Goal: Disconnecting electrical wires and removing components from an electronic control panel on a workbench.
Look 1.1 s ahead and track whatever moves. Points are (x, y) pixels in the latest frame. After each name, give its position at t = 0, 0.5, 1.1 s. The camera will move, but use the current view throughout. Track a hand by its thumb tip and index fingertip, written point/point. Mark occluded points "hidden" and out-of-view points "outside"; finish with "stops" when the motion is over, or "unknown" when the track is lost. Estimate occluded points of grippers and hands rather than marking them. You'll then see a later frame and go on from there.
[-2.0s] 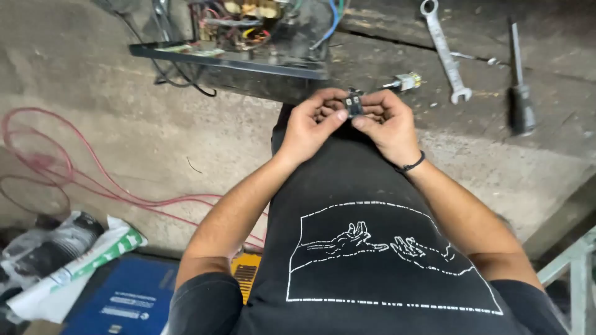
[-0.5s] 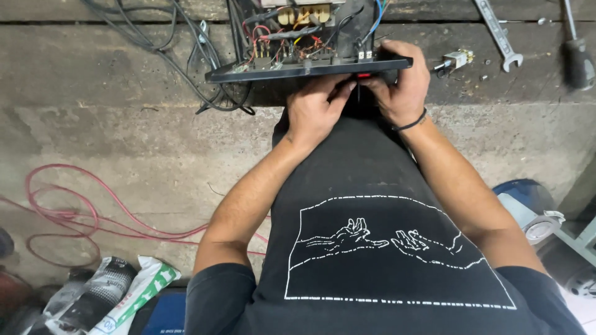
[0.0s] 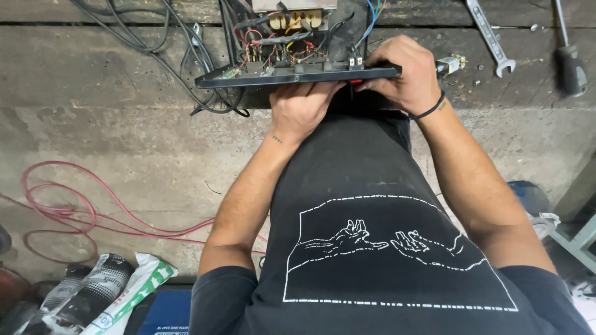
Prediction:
left hand: (342, 84)/(339, 72) (340, 79)/(339, 74) (351, 74)/(348, 41)

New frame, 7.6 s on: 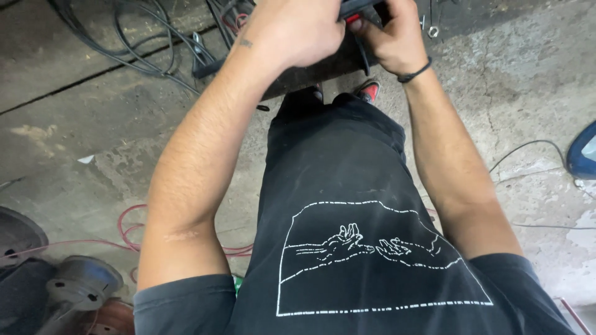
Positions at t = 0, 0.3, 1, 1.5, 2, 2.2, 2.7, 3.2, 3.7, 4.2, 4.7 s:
black metal control panel: hidden (299, 31) (299, 35) (303, 33) (281, 34) (274, 41) (278, 42) (272, 36) (281, 33) stops

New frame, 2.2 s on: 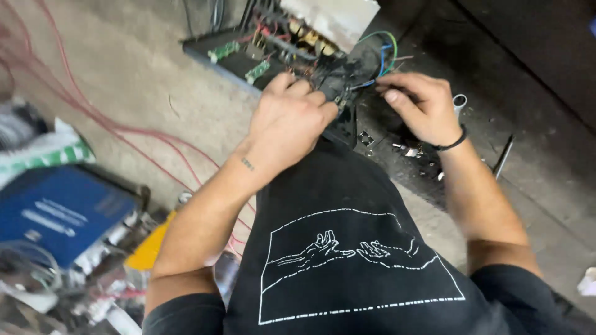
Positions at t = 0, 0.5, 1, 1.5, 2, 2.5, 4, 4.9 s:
black metal control panel: (272, 86) (273, 90) (273, 83) (281, 87) (281, 87) (281, 87) (288, 90) (297, 73)
brown wire: (396, 63) (397, 62) (395, 61) (396, 57) (396, 55) (398, 53) (405, 51) (405, 51)
left hand: (322, 117)/(325, 116) (314, 114)/(320, 118) (317, 116)/(322, 117) (340, 138)/(360, 91) (356, 76)/(352, 72) (348, 64)/(355, 70) (336, 68)/(339, 63) (334, 64)/(335, 62)
right hand: (386, 92)/(377, 80) (355, 89)/(360, 86) (370, 78)/(366, 76) (399, 83)/(397, 80) (366, 78)/(372, 73) (372, 72)/(378, 85) (324, 134)/(327, 137) (347, 75)/(361, 74)

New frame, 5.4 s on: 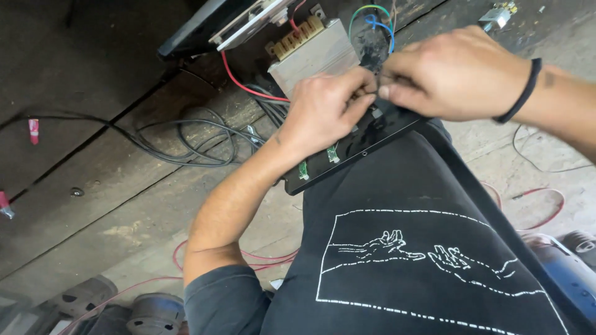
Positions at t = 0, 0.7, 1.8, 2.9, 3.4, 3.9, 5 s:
short black wire: hidden hidden (379, 87) (386, 69) (381, 70) (379, 70) (382, 85)
left hand: (369, 97)/(367, 88) (366, 95)/(367, 85) (378, 87)/(377, 79) (383, 74)/(375, 83) (376, 77)/(363, 90) (374, 75)/(365, 88) (368, 93)/(362, 70)
right hand: (387, 92)/(401, 80) (383, 76)/(412, 83) (400, 79)/(425, 95) (396, 68)/(394, 54) (387, 45)/(393, 57) (385, 66)/(394, 62) (395, 77)/(383, 82)

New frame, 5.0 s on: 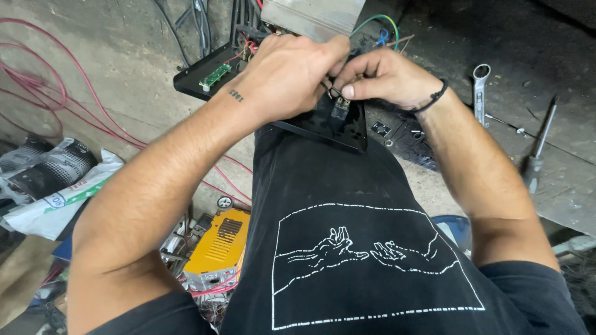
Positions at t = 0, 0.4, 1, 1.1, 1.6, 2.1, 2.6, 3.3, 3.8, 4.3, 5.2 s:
short black wire: (332, 89) (331, 87) (324, 87) (323, 88) (321, 86) (322, 86) (333, 84) (339, 88) (349, 90) stops
left hand: (317, 83)/(331, 61) (312, 77)/(333, 52) (322, 77)/(334, 55) (322, 78)/(333, 56) (316, 79)/(330, 68) (324, 82)/(331, 75) (322, 82)/(334, 82) (330, 82)/(345, 74) (338, 84)/(359, 85) (329, 81)/(358, 83) (329, 80)/(350, 82)
right hand: (345, 95)/(335, 89) (338, 95)/(338, 90) (340, 94)/(335, 88) (339, 95)/(335, 88) (339, 94)/(346, 97) (339, 95)/(344, 94) (350, 106)/(348, 92) (347, 102)/(352, 90) (362, 91)/(360, 89) stops

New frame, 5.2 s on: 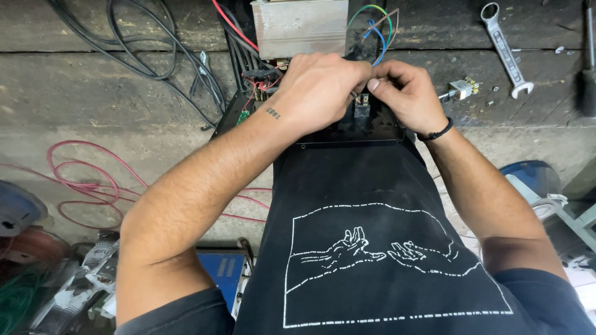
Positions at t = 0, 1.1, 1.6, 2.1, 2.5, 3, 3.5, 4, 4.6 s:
black metal control panel: (313, 115) (309, 128) (309, 139) (307, 136) (302, 138) (303, 136) (302, 138) stops
short black wire: (359, 92) (379, 87) (379, 87) (379, 87) (368, 102) (367, 118) (358, 113) (360, 112) (365, 106)
brown wire: (395, 18) (395, 18) (395, 18) (395, 18) (395, 18) (388, 23) (385, 28) (391, 40) (391, 70)
left hand: (338, 88)/(358, 81) (336, 114)/(320, 95) (333, 147)/(324, 125) (337, 133)/(335, 106) (344, 109)/(336, 106) (334, 130)/(338, 121) (341, 119)/(339, 109) (331, 114)/(335, 111) (328, 116)/(337, 112)
right hand: (369, 82)/(365, 81) (415, 72)/(410, 69) (433, 76)/(426, 68) (407, 87)/(401, 81) (382, 113)/(374, 110) (405, 34)/(384, 45) (392, 27)/(385, 42) (405, 19)/(390, 35) (386, 74)/(379, 82)

